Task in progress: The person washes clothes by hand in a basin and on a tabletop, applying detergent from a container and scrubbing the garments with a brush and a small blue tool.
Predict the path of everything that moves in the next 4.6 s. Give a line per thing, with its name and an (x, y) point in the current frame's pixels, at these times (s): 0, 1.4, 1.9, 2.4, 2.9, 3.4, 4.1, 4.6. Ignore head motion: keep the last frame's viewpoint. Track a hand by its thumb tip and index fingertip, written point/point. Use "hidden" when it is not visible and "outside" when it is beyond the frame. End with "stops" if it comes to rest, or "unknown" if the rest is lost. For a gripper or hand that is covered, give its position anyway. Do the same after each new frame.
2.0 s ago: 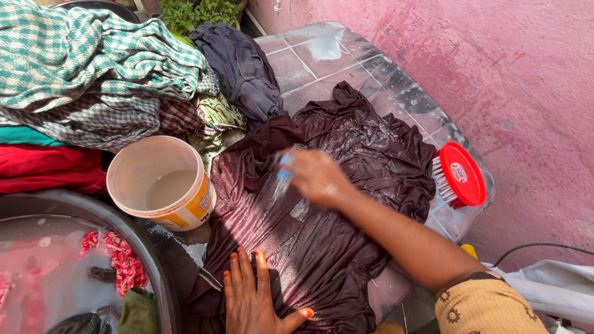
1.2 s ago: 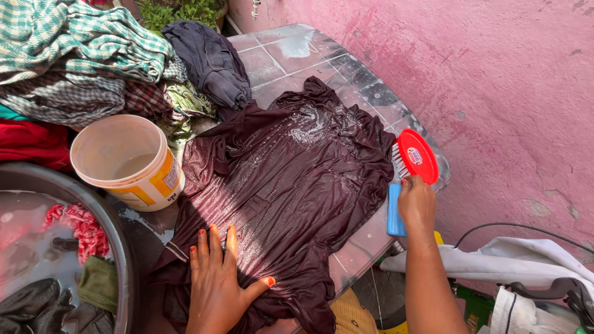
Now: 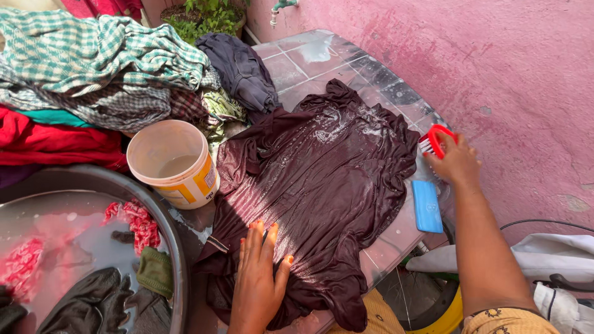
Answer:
maroon shirt: (311, 195) (318, 174) (323, 171) (321, 189) (329, 199) (345, 184) (329, 206) (335, 207)
red scrub brush: (436, 142) (280, 212) (264, 209) (375, 103) (418, 126) (291, 181) (370, 107) (447, 140)
left hand: (291, 259)/(270, 225) (303, 294)/(249, 237) (307, 295)/(253, 237) (311, 251)/(279, 215) (275, 194)/(265, 198) (270, 255)/(255, 266) (263, 252)/(252, 265) (268, 262)/(252, 248)
right hand: (424, 156)/(442, 133) (296, 241)/(286, 229) (284, 219)/(278, 205) (368, 107)/(377, 96) (431, 121)/(424, 113) (300, 203)/(293, 185) (364, 109)/(375, 98) (431, 145)/(448, 125)

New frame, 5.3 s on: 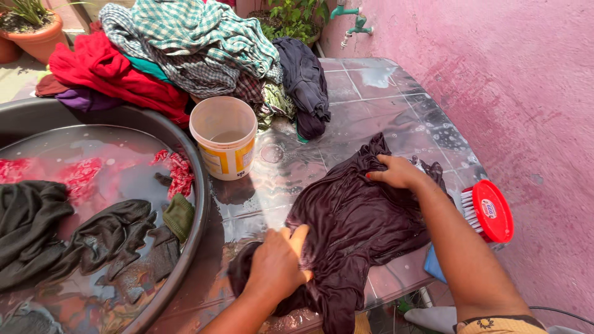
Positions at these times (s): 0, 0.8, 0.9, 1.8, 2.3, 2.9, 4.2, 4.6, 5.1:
maroon shirt: (348, 223) (359, 167) (365, 178) (347, 189) (328, 189) (327, 196) (360, 197) (328, 227) (315, 200)
red scrub brush: (487, 212) (487, 212) (487, 212) (471, 175) (427, 152) (350, 141) (455, 165) (433, 158) (411, 154)
left hand: (307, 277)/(303, 225) (345, 256)/(347, 229) (357, 289)/(357, 252) (307, 264)/(300, 214) (284, 287)/(260, 221) (286, 283)/(260, 218) (326, 208)/(298, 176) (368, 242)/(381, 215) (275, 245)/(281, 222)
right hand: (371, 173)/(380, 155) (466, 151)/(468, 145) (459, 172)/(463, 164) (455, 183)/(477, 166) (410, 155)/(427, 150) (348, 163)/(354, 152) (481, 162)/(466, 149) (447, 142)/(438, 139) (397, 151)/(408, 144)

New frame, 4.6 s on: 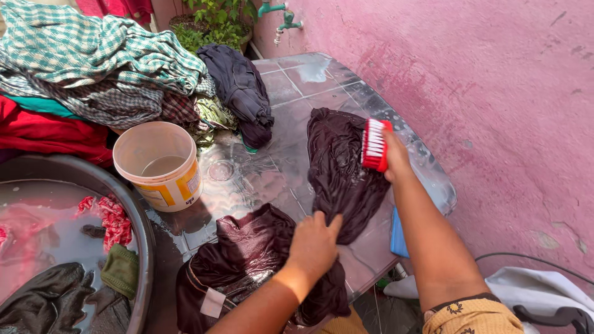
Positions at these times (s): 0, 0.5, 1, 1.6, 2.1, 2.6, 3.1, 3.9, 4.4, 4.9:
maroon shirt: (288, 237) (269, 213) (278, 211) (321, 159) (286, 206) (302, 195) (300, 199) (300, 195) (285, 211) (306, 207)
red scrub brush: (376, 145) (356, 147) (364, 143) (408, 173) (415, 181) stops
left hand: (330, 241)/(337, 212) (236, 270)/(239, 243) (241, 271)/(248, 236) (321, 120)/(307, 96) (254, 271)/(234, 249) (294, 127)/(294, 126) (291, 164)/(270, 142) (285, 172)/(273, 171) (305, 258)/(288, 202) (298, 158)/(287, 173)
right hand: (385, 127)/(377, 125) (342, 145)/(350, 137) (361, 137)/(372, 131) (399, 177)/(406, 164) (342, 200)/(349, 179) (321, 128)/(316, 126) (318, 156)/(312, 156) (308, 160)/(308, 175) (295, 237)/(298, 202) (318, 174)/(313, 173)

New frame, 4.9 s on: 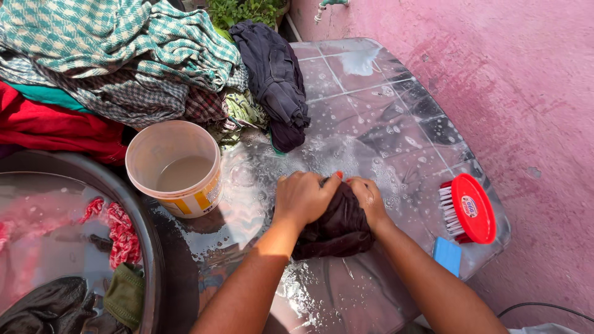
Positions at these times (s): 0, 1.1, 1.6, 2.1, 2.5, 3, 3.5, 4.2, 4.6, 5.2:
maroon shirt: (336, 223) (319, 249) (362, 207) outside (257, 94) stops
dark green-black garment: (51, 309) (51, 309) (51, 309) (51, 309) (51, 309) (51, 309) (51, 309) (51, 309) outside outside
left hand: (338, 176)/(321, 188) (253, 285)/(248, 271) (251, 275)/(249, 263) (247, 267)/(244, 256) (243, 266)/(241, 255) (225, 256)/(222, 244) (231, 264)/(225, 252) outside outside/(33, 298) outside
right hand: (353, 187)/(346, 184) (307, 238)/(306, 191) (385, 121)/(392, 98) outside (257, 169)/(250, 134) (297, 257)/(299, 215) (261, 309)/(251, 264) (266, 221)/(265, 186) (269, 222)/(268, 187) (57, 327)/(10, 285)

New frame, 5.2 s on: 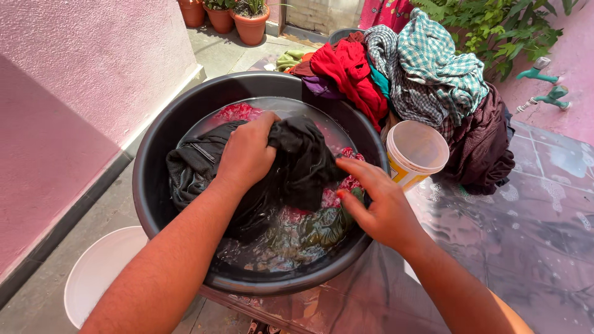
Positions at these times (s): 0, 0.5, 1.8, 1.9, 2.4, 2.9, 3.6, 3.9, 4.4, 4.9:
dark green-black garment: (283, 172) (267, 152) (289, 127) (292, 128) (300, 135) (299, 135) (446, 141) (499, 221) (490, 250) (532, 255)
left hand: (267, 142)/(274, 120) (283, 127)/(263, 78) (255, 116)/(248, 106) (255, 121)/(256, 107) (275, 127)/(274, 108) (275, 128)/(276, 109) (288, 147)/(304, 114) (289, 162)/(299, 132) (317, 193)/(324, 162) (315, 223)/(310, 204)
right hand: (342, 196)/(342, 161) (265, 163)/(267, 126) (335, 110)/(305, 113) (337, 109)/(301, 112) (337, 111)/(314, 112) (341, 115)/(319, 114) (535, 125)/(493, 106) (564, 208)/(544, 193) (538, 241)/(538, 224) (426, 208)/(439, 177)

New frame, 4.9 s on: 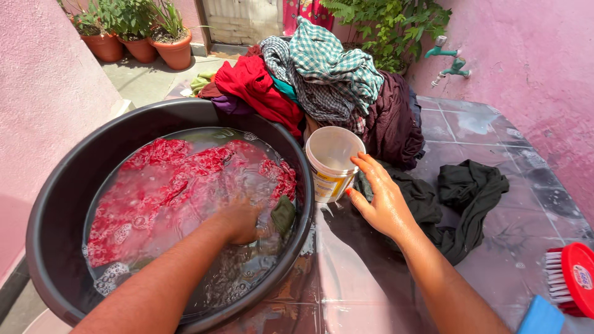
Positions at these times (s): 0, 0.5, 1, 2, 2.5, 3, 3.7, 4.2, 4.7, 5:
dark green-black garment: (436, 204) (436, 204) (436, 204) (400, 229) (411, 226) (408, 223) (412, 224) (415, 232) (409, 219) (405, 217)
left hand: (260, 235)/(253, 216) (239, 219)/(245, 188) (362, 277)/(367, 230) (301, 276)/(294, 259) (407, 277)/(420, 260) (409, 275)/(422, 255) (408, 276)/(422, 259) (398, 262)/(412, 233) (290, 277)/(308, 267) (324, 314)/(340, 296)
right hand: (350, 193)/(353, 161) (383, 205)/(389, 178) (433, 249)/(442, 228) (439, 244)/(437, 227) (442, 282)/(445, 273) (436, 286)/(438, 280) (547, 252)/(531, 235) (463, 211)/(483, 191) (555, 161)/(567, 157) (503, 192)/(504, 183)

